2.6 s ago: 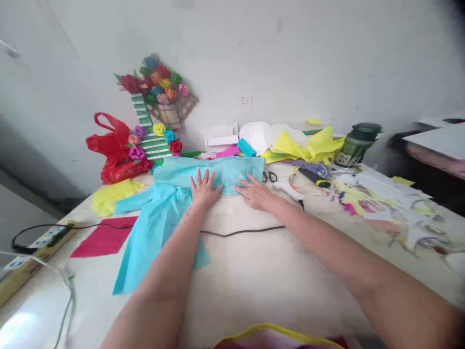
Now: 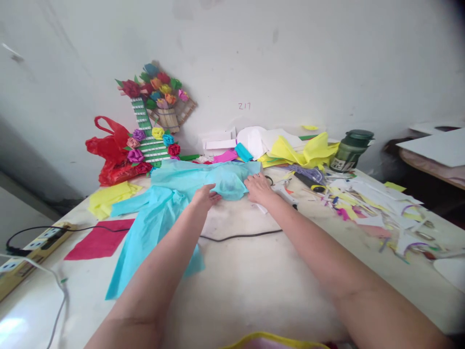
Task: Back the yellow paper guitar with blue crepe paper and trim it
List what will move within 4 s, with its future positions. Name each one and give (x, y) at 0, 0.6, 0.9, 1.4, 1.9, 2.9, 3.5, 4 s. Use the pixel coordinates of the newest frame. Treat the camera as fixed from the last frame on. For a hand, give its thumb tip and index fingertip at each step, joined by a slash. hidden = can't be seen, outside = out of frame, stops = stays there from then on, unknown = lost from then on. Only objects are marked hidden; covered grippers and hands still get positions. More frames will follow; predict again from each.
light blue crepe paper sheet: (177, 198) (175, 190) (175, 188) (177, 193) stops
left hand: (215, 185)/(212, 187) (209, 182)/(208, 180) (199, 189)/(195, 187) (217, 190)/(220, 188) (217, 191)/(218, 188) (222, 201)/(220, 196) (220, 197)/(217, 197) (221, 204)/(218, 199)
right hand: (249, 191)/(247, 187) (238, 192)/(237, 190) (236, 193)/(232, 193) (230, 202)/(229, 199) (235, 195)/(234, 198) (227, 194)/(226, 197) (233, 191)/(233, 190) (228, 195)/(226, 195)

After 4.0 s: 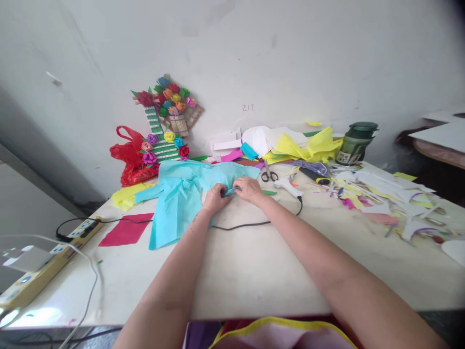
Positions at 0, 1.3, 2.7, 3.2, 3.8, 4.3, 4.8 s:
white hot glue gun: (288, 185) (288, 185) (285, 185) (284, 178) (258, 183) (251, 187) (247, 187)
left hand: (229, 198)/(226, 193) (230, 194)/(229, 195) (230, 196)/(236, 186) (233, 196)/(235, 192) (231, 189)/(225, 197) (230, 187)/(225, 195) (227, 185)/(224, 193)
right hand: (235, 190)/(234, 189) (239, 191)/(238, 192) (283, 185)/(289, 179) (283, 184)/(289, 179) (259, 196)/(260, 194) (250, 197)/(253, 195) (246, 197)/(249, 193)

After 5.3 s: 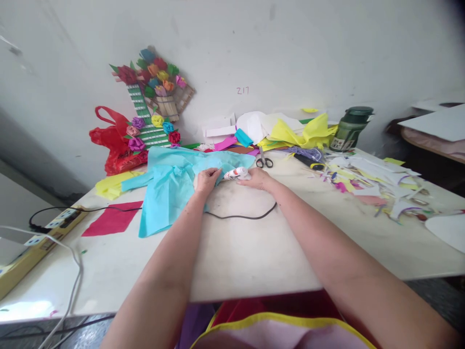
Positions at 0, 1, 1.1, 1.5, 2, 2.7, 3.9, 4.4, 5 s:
white hot glue gun: (238, 174) (242, 172) (243, 172) (239, 173) (244, 171) (281, 155) (284, 169) stops
right hand: (238, 183)/(241, 178) (242, 182)/(245, 179) (243, 182)/(245, 179) (239, 183)/(242, 179) (245, 182)/(248, 179) (282, 164)/(287, 161) (234, 181)/(233, 182) (237, 180)/(233, 180) (233, 183)/(231, 180)

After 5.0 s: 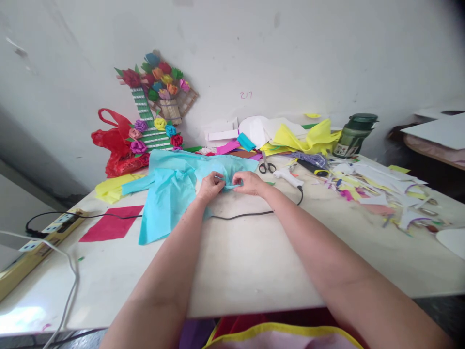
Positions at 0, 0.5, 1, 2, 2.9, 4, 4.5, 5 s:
left hand: (223, 184)/(223, 179) (225, 186)/(224, 181) (230, 190)/(227, 186) (227, 190)/(228, 189) (223, 180)/(229, 172) (225, 182)/(231, 180) stops
right hand: (237, 189)/(234, 186) (246, 182)/(243, 182) (237, 185)/(233, 184) (239, 185)/(235, 184) (239, 185)/(232, 185) (234, 188)/(232, 189) (241, 181)/(235, 180) (238, 188)/(231, 186)

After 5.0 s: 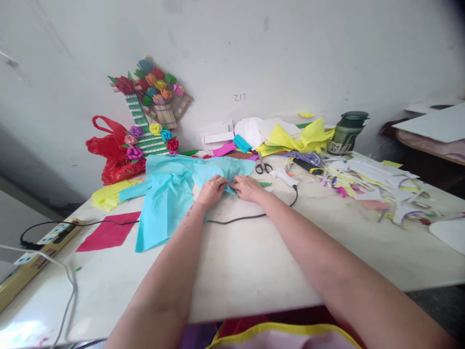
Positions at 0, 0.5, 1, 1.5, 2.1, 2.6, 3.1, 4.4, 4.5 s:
left hand: (223, 185)/(229, 184) (223, 185)/(230, 184) (225, 185)/(231, 184) (221, 188)/(228, 187) (223, 188)/(230, 187) (226, 188)/(232, 187) (226, 188)/(232, 182) (226, 189)/(223, 169) (226, 187)/(223, 170)
right hand: (236, 189)/(229, 188) (235, 190)/(232, 191) (234, 193)/(234, 193) (236, 192)/(232, 190) (235, 197)/(233, 196) (236, 195)/(233, 195) (237, 196)/(233, 196) (231, 183)/(232, 186) (231, 183)/(232, 185)

